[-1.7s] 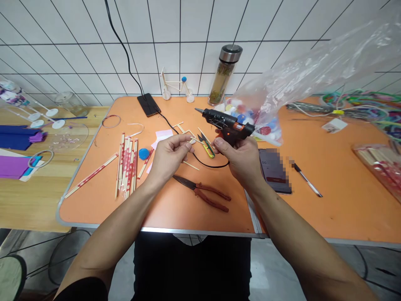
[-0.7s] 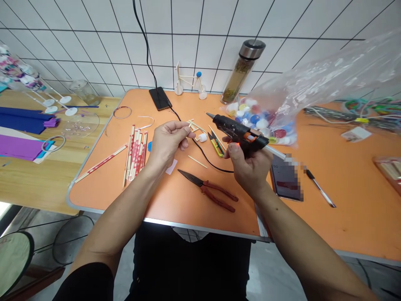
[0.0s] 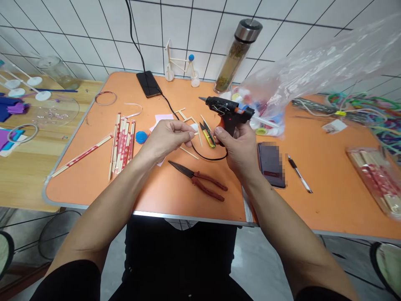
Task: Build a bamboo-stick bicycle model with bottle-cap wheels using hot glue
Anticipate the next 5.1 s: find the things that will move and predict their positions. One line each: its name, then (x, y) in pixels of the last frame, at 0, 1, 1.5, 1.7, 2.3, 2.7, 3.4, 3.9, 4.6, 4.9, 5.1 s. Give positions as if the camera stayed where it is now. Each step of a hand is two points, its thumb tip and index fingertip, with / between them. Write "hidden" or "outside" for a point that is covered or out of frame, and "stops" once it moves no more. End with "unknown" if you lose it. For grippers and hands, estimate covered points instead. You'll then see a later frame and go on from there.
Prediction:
black hot glue gun: (229, 111) (217, 114) (216, 114) (214, 114) (215, 114) (217, 115) (216, 114) (228, 108) (232, 121) (218, 130) (216, 132)
T-shaped bamboo stick piece: (197, 133) (199, 137) (200, 137) (201, 136) (202, 136) (203, 136) (202, 135) (198, 126) (180, 114) stops
left hand: (196, 136)/(195, 136) (199, 139)/(197, 142) (203, 138)/(197, 142) (203, 139)/(197, 141) (205, 138)/(198, 141) (207, 139)/(198, 140) (205, 138)/(197, 140) (203, 130)/(192, 131) (182, 117)/(176, 120) stops
right hand: (213, 126)/(220, 123) (205, 133)/(212, 121) (202, 135)/(208, 122) (200, 134)/(207, 125) (201, 134)/(208, 123) (202, 134)/(210, 124) (201, 133)/(209, 124) (214, 124)/(221, 120) (224, 125)/(217, 131) (210, 140)/(209, 131) (207, 142)/(207, 134)

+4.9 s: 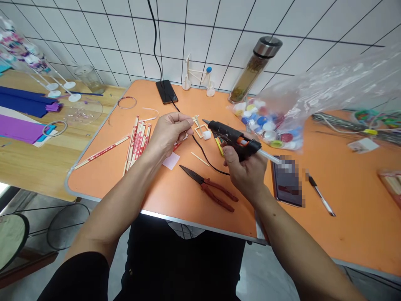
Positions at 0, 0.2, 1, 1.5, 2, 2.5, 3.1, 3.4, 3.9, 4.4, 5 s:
black hot glue gun: (233, 138) (231, 140) (231, 141) (238, 139) (250, 137) (238, 140) (227, 143) (223, 147) (230, 143) stops
T-shaped bamboo stick piece: (195, 119) (196, 120) (198, 122) (194, 119) (197, 114) (202, 115) (200, 114) (198, 113) (203, 117) stops
left hand: (196, 122)/(191, 125) (197, 122)/(193, 125) (199, 123)/(194, 126) (195, 126)/(193, 123) (199, 117)/(196, 121) (200, 118)/(201, 123) (199, 119)/(197, 121) (197, 120)/(193, 120) (202, 124)/(197, 122) stops
right hand: (224, 147)/(223, 139) (221, 149)/(221, 141) (221, 150)/(221, 141) (227, 148)/(224, 146) (235, 147)/(233, 138) (225, 149)/(227, 137) (218, 154)/(221, 139) (213, 158)/(218, 141) (221, 153)/(224, 138) stops

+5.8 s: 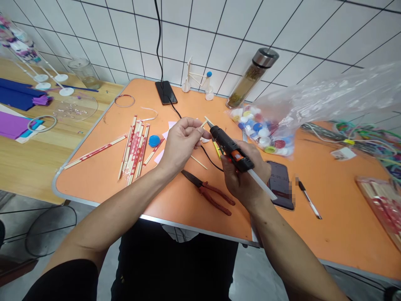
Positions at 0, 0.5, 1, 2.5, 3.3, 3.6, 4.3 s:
left hand: (203, 128)/(201, 127) (204, 127)/(201, 127) (206, 125)/(202, 128) (212, 123)/(206, 129) (212, 122)/(206, 131) (212, 121)/(205, 131) (206, 121)/(207, 130)

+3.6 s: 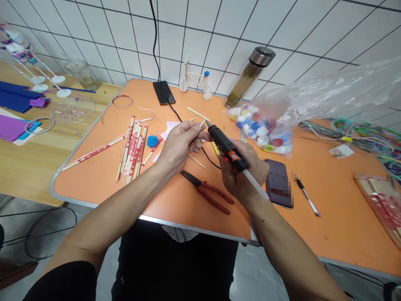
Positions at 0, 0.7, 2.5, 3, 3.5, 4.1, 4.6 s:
black hot glue gun: (227, 148) (228, 148) (251, 131) (233, 130) (226, 132) (223, 135) (224, 135)
T-shaped bamboo stick piece: (204, 118) (205, 119) (196, 116) (184, 108) (191, 114) (195, 121) (202, 130)
left hand: (209, 121)/(202, 130) (203, 121)/(205, 129) (192, 122)/(194, 126) (186, 115)/(183, 118) (192, 118)/(187, 122) (195, 127)/(191, 132) (200, 134)/(195, 137)
right hand: (219, 153)/(222, 142) (220, 153)/(223, 142) (242, 139)/(249, 117) (234, 139)/(240, 120) (231, 143)/(232, 128) (231, 144)/(228, 132) (240, 148)/(230, 131)

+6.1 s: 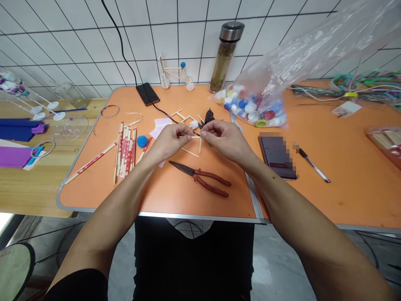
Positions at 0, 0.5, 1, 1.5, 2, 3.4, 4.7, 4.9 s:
T-shaped bamboo stick piece: (199, 137) (198, 137) (199, 136) (200, 136) (200, 137) (193, 127) (201, 129) (191, 127)
left hand: (191, 138)/(193, 138) (190, 139)/(193, 137) (189, 135)/(191, 133) (189, 133)/(189, 131) (187, 140)/(191, 132) (184, 129)/(186, 124) (179, 118)/(175, 117) (185, 116)/(179, 117)

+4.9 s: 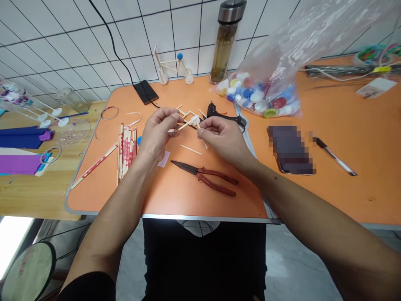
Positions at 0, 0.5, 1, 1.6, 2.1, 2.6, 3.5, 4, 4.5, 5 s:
T-shaped bamboo stick piece: (190, 124) (190, 124) (188, 126) (189, 128) (190, 128) (189, 128) (192, 120) (196, 115) (191, 121) (186, 116)
left hand: (183, 113)/(177, 114) (192, 122)/(187, 124) (191, 124)/(186, 128) (190, 127)/(186, 130) (194, 128)/(187, 131) (194, 128)/(185, 128) (179, 118)/(169, 122) (204, 126)/(196, 122) (201, 123)/(193, 127) (194, 119)/(188, 125)
right hand: (197, 132)/(200, 133) (195, 131)/(199, 136) (198, 133)/(198, 138) (199, 135)/(197, 139) (199, 135)/(197, 139) (199, 133)/(196, 138) (200, 126)/(201, 129) (196, 122)/(202, 123) (192, 130)/(199, 129) (191, 133)/(195, 131)

